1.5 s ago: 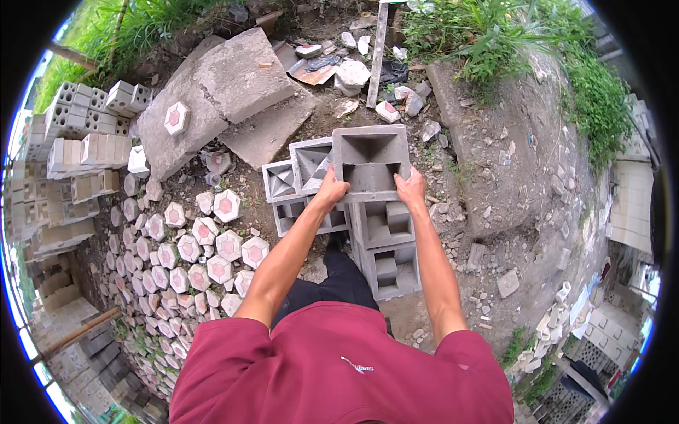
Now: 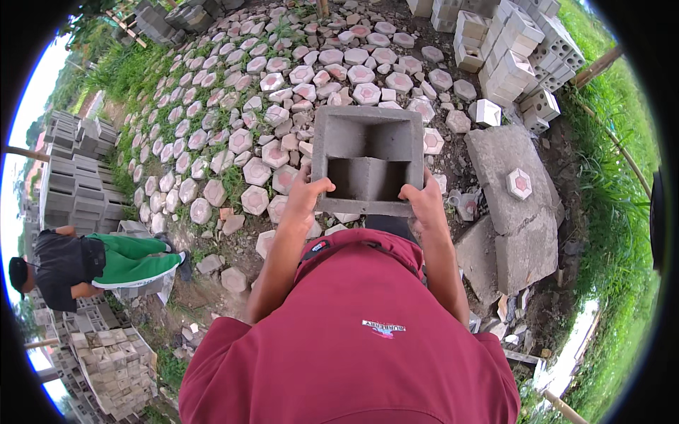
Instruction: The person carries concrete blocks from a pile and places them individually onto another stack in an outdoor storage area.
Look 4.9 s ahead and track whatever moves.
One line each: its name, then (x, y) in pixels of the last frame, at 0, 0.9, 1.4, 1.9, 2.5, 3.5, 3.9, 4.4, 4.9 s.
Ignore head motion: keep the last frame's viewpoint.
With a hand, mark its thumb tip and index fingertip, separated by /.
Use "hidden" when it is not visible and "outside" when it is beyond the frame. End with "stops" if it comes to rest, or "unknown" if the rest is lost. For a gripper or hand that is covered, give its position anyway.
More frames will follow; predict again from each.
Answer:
gray concrete breeze block: (368, 159) (317, 37) (256, 4) outside outside outside outside outside outside
left hand: (330, 184)/(326, 166) (304, 75)/(292, 75) (247, 30)/(241, 34) (228, 4)/(225, 14) outside outside outside outside outside
right hand: (404, 189)/(407, 160) (353, 45)/(344, 38) (287, 8)/(284, 4) outside outside outside outside outside outside

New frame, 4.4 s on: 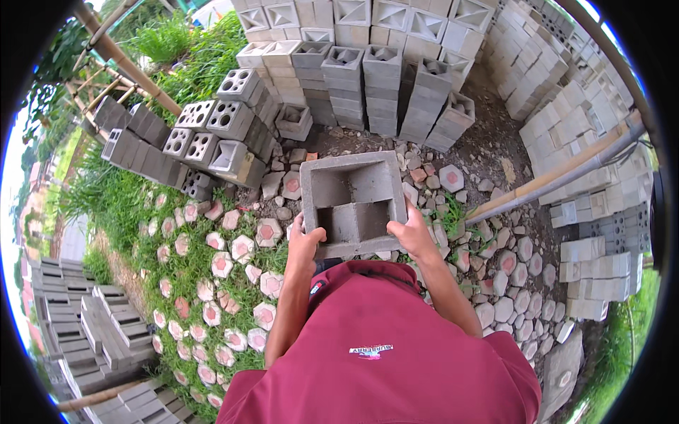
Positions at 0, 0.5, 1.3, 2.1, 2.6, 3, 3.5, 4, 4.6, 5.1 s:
gray concrete breeze block: (353, 204) (349, 193) (405, 169) (449, 136) (469, 113) (465, 104) stops
left hand: (324, 234)/(315, 212) (317, 213)/(315, 194) (374, 185)/(375, 179) (428, 142)/(423, 137) (455, 116)/(452, 113) (449, 108)/(445, 105) (446, 106)/(443, 105) (453, 108)/(442, 104) (444, 130)/(441, 127) (445, 151)/(445, 150)
right hand: (390, 225)/(390, 191) (374, 226)/(385, 202) (420, 195)/(428, 188) (462, 157)/(466, 155) (480, 129)/(482, 126) (478, 115)/(478, 109) (473, 115)/(473, 110) (474, 117)/(476, 114) (475, 144)/(474, 150) (465, 177)/(465, 176)

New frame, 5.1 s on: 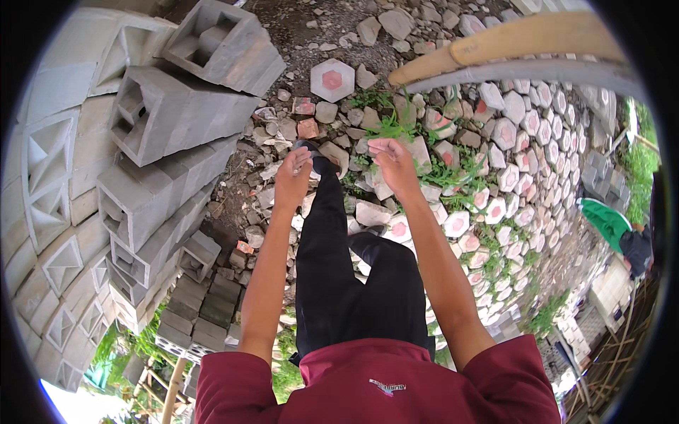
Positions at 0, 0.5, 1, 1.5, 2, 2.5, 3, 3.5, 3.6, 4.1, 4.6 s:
left hand: (310, 162)/(306, 150) (434, 258)/(434, 243) (511, 329)/(516, 319) (567, 312)/(568, 305) (597, 295)/(598, 290) (616, 269)/(617, 265) (626, 243)/(625, 240) (639, 233)/(639, 231) (638, 232)/(637, 230) (638, 226)/(637, 225) (635, 223)/(634, 223)
right hand: (378, 155)/(373, 145) (464, 288)/(466, 280) (505, 350)/(511, 343) (555, 336)/(558, 332) (580, 322)/(582, 320) (605, 291)/(607, 288) (619, 266)/(619, 264) (628, 257)/(628, 257) (628, 255)/(628, 255) (632, 245)/(631, 245) (631, 239)/(630, 239)

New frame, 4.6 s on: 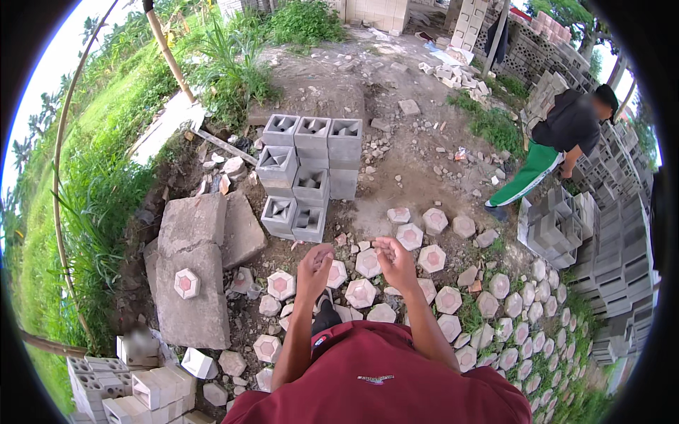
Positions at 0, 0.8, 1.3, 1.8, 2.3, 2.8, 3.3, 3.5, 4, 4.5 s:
gray concrete breeze block: (345, 137) (345, 137) (345, 137) (345, 137) (345, 137) (344, 141) (345, 146) (350, 143) (349, 148) (365, 196)
left hand: (329, 257)/(329, 248) (316, 177)/(316, 173) (349, 122)/(348, 122) (341, 115)/(340, 116) (333, 122)/(329, 124) (353, 149)/(340, 162) (356, 151)/(343, 157) (360, 149)/(345, 154) (366, 154)/(349, 168) (392, 193)/(384, 209)
right hand: (380, 251)/(379, 239) (362, 169)/(362, 164) (371, 112)/(369, 109) (356, 102)/(354, 100) (346, 104)/(344, 102) (355, 126)/(350, 119) (350, 137)/(345, 136) (355, 133)/(350, 133) (356, 134)/(345, 141) (357, 171)/(334, 187)

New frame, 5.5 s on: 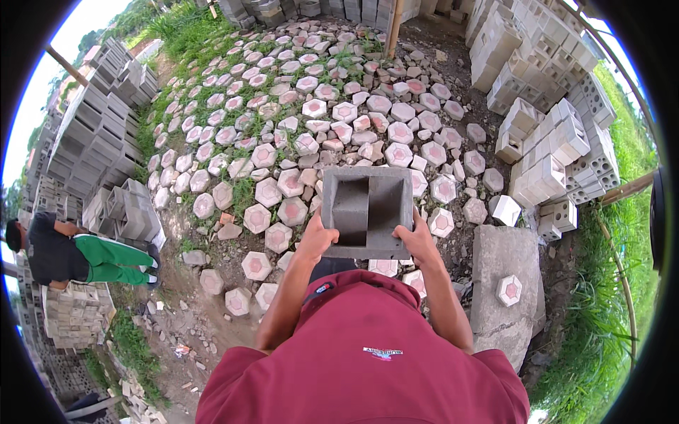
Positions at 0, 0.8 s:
gray concrete breeze block: (367, 211) (333, 97)
left hand: (336, 237)/(335, 205) (311, 115)/(307, 100)
right hand: (396, 230)/(407, 199) (353, 93)/(360, 90)

